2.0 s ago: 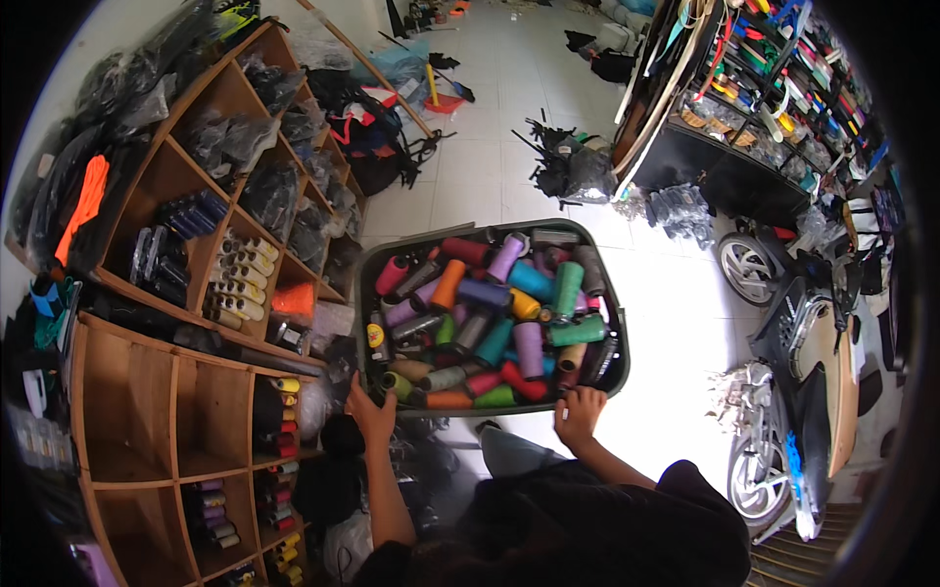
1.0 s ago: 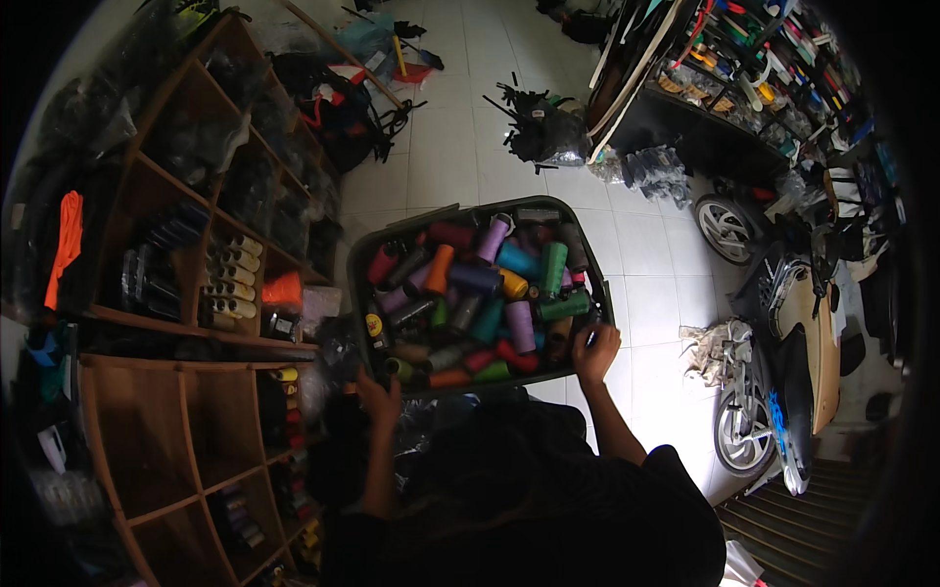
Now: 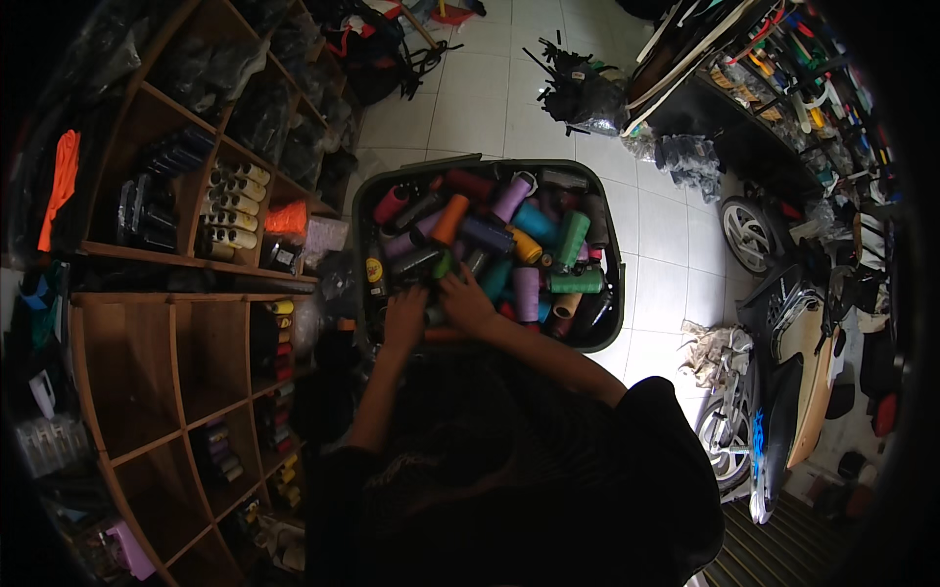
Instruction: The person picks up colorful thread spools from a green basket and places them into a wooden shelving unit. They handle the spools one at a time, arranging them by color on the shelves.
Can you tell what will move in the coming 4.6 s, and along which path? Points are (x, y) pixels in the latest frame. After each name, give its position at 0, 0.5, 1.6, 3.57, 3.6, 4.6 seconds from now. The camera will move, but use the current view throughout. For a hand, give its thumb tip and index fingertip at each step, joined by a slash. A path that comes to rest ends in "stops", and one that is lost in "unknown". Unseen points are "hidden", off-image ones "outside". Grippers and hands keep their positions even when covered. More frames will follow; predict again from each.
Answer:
dark gray thread spool with round label: hidden hidden (411, 288) (448, 307) stops
left hand: (418, 310)/(423, 289) (420, 291)/(421, 281) (390, 292)/(384, 276) (429, 318)/(418, 302) (429, 318)/(418, 302) (437, 319)/(424, 302)
right hand: (447, 307)/(445, 296) (451, 312)/(447, 299) (442, 310)/(448, 282) (475, 312)/(474, 294) (475, 312)/(474, 294) (465, 321)/(468, 302)

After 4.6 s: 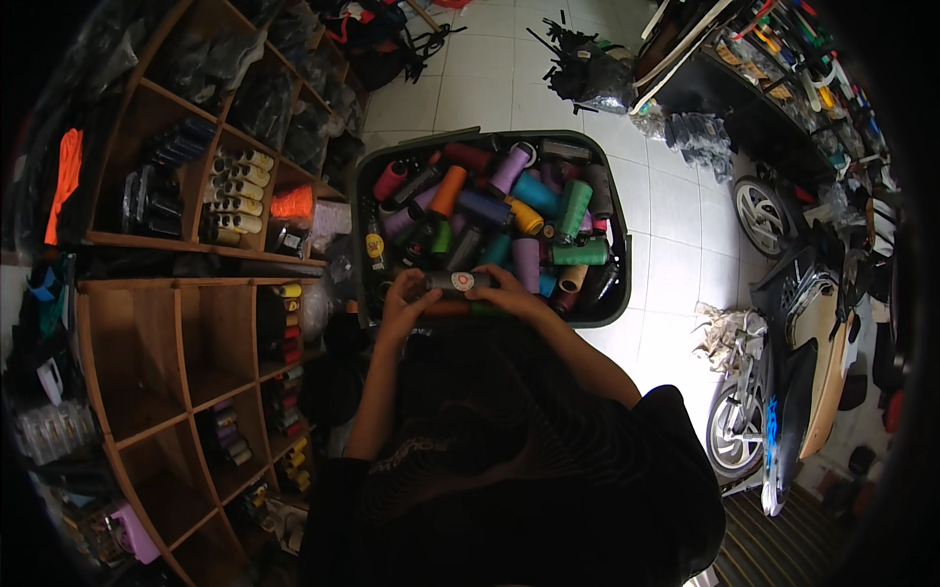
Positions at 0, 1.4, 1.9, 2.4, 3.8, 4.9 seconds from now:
light purple thread spool: (401, 220) (401, 220) (401, 220) (401, 220) (401, 220) (369, 241)
dark gray thread spool with round label: (457, 280) (511, 235) (490, 222) (484, 238) (482, 295) (495, 307)
left hand: (437, 292)/(425, 275) (402, 252)/(393, 223) (391, 262)/(372, 238) (393, 265)/(375, 240) (408, 282)/(393, 255) (395, 247)/(369, 237)
right hand: (467, 295)/(471, 276) (526, 242)/(533, 245) (490, 249)/(497, 248) (478, 265)/(488, 251) (509, 301)/(503, 265) (457, 241)/(452, 223)

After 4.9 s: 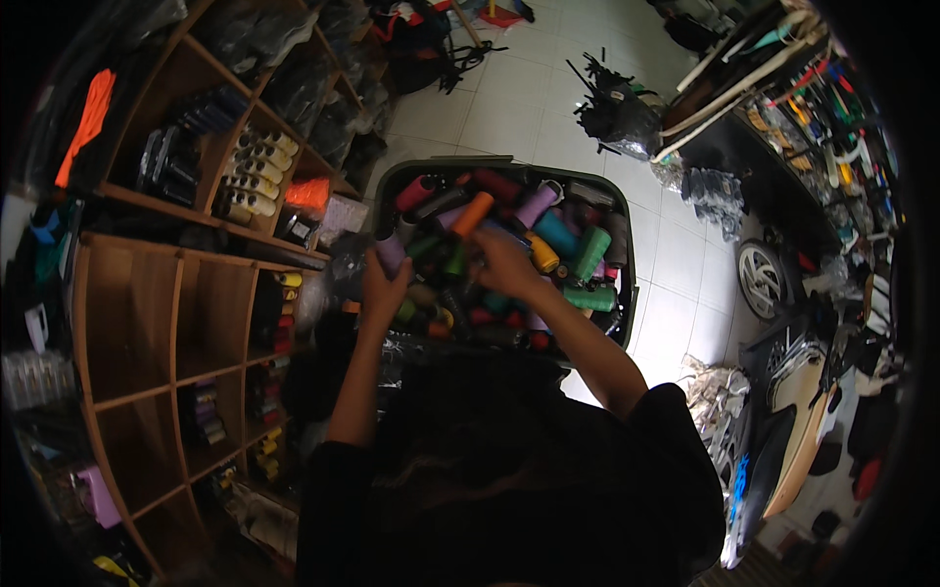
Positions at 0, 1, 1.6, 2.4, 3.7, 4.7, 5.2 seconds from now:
light purple thread spool: (391, 254) (400, 299) (409, 300) (415, 307) (415, 321) (371, 382) (374, 377)
orange thread spool: (472, 216) (502, 260) (486, 277) (498, 278) (476, 323) (473, 305) (473, 305)
gray-beige thread spool: hidden hidden hidden hidden hidden (411, 277) (398, 257)
left hand: (410, 261)/(386, 246) (397, 298)/(401, 293) (395, 294)/(414, 293) (416, 300)/(407, 293) (425, 313)/(420, 305) (365, 369)/(367, 368) (371, 365)/(368, 361)
right hand: (473, 266)/(471, 248) (523, 236)/(515, 244) (498, 282)/(491, 261) (512, 265)/(487, 268) (453, 300)/(453, 274) (425, 286)/(417, 258) (410, 200)/(420, 178)

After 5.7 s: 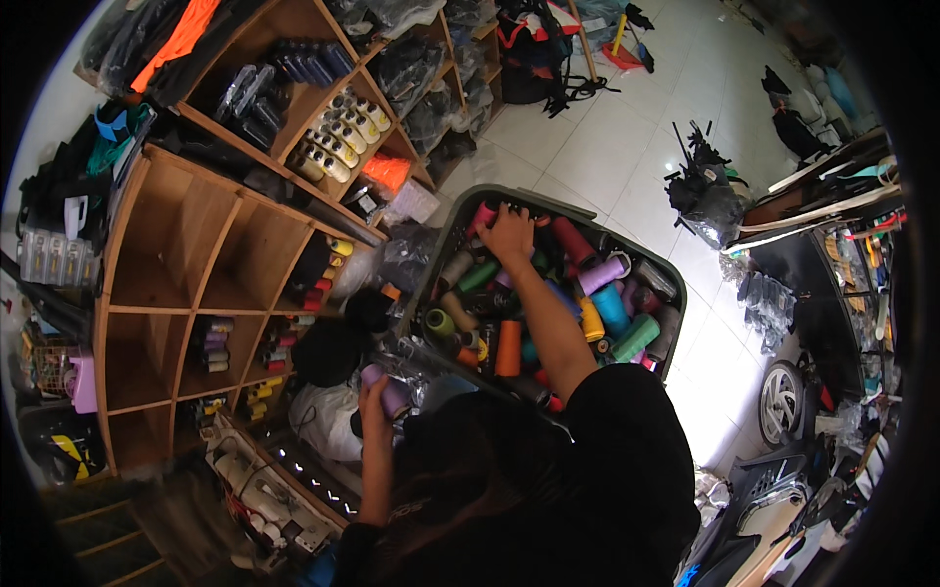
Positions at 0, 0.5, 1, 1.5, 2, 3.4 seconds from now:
bright green thread spool: (517, 330) (517, 330) (517, 330) (517, 330) (517, 330) (487, 321)
pink-red thread spool: (482, 219) (479, 221) (525, 214) (568, 270) (563, 307) (480, 271)
right hand: (481, 227)/(504, 208) (477, 229)/(501, 211) (527, 211)/(555, 213) (584, 263)/(574, 266) (569, 298)/(583, 308) (484, 258)/(511, 264)

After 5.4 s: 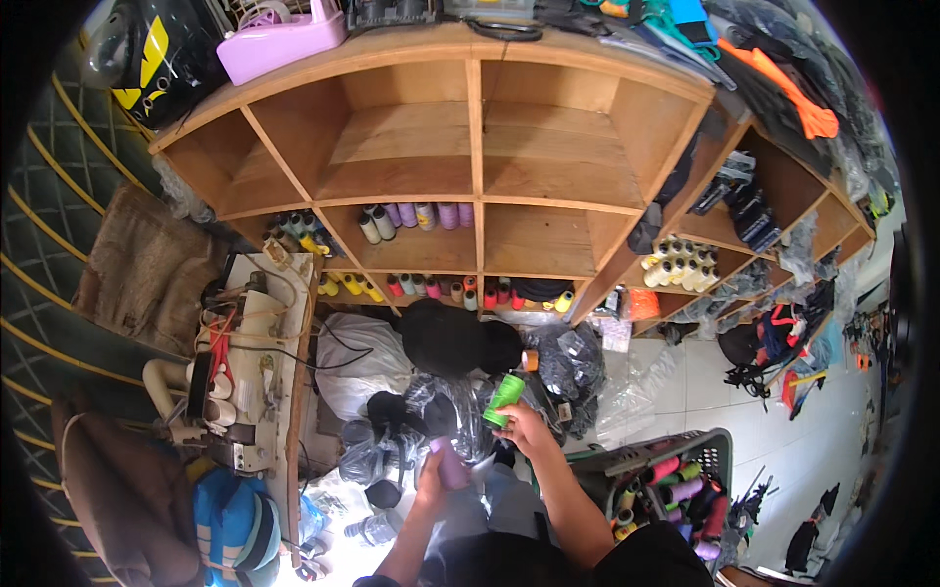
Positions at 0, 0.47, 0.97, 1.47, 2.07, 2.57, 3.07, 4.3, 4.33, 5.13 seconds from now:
light purple thread spool: (448, 462) (455, 403) (404, 256) (407, 221) (404, 224) (404, 224) (403, 215) (398, 220) stops
bright green thread spool: (504, 401) (503, 392) (483, 371) (454, 380) (464, 349) (428, 215) (426, 213) (414, 219) stops
left hand: (437, 450)/(449, 447) (450, 396)/(448, 394) (409, 252)/(392, 239) (416, 226)/(394, 216) (419, 243)/(403, 237) (422, 249)/(405, 239) (413, 222)/(387, 216) (410, 226)/(404, 221) stops
right hand: (503, 413)/(503, 404) (495, 398)/(502, 388) (472, 381)/(484, 369) (448, 388)/(457, 376) (457, 354)/(467, 339) (421, 218)/(439, 208) (420, 221)/(439, 210) (420, 225)/(431, 216) (420, 225)/(431, 217) (424, 215)/(437, 200)

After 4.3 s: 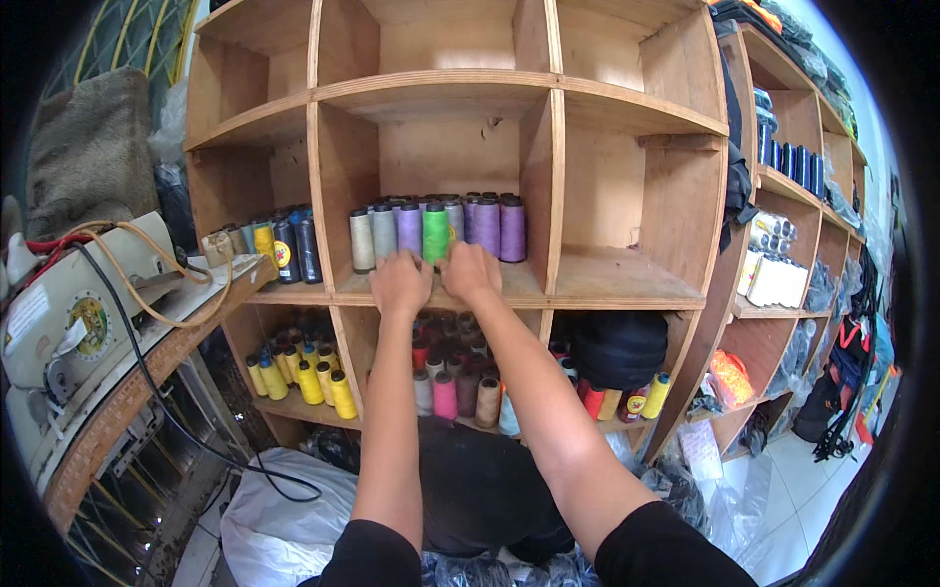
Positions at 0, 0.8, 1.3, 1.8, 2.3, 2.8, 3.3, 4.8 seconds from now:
left hand: (425, 266)/(415, 264) (426, 264)/(424, 255) (427, 261)/(425, 251) (437, 263)/(431, 256) (431, 269)/(419, 272) (452, 506)/(441, 485) unknown
right hand: (441, 264)/(456, 259) (448, 252)/(468, 228) (459, 241)/(463, 241) (459, 249)/(465, 246) (462, 410)/(472, 407) outside unknown

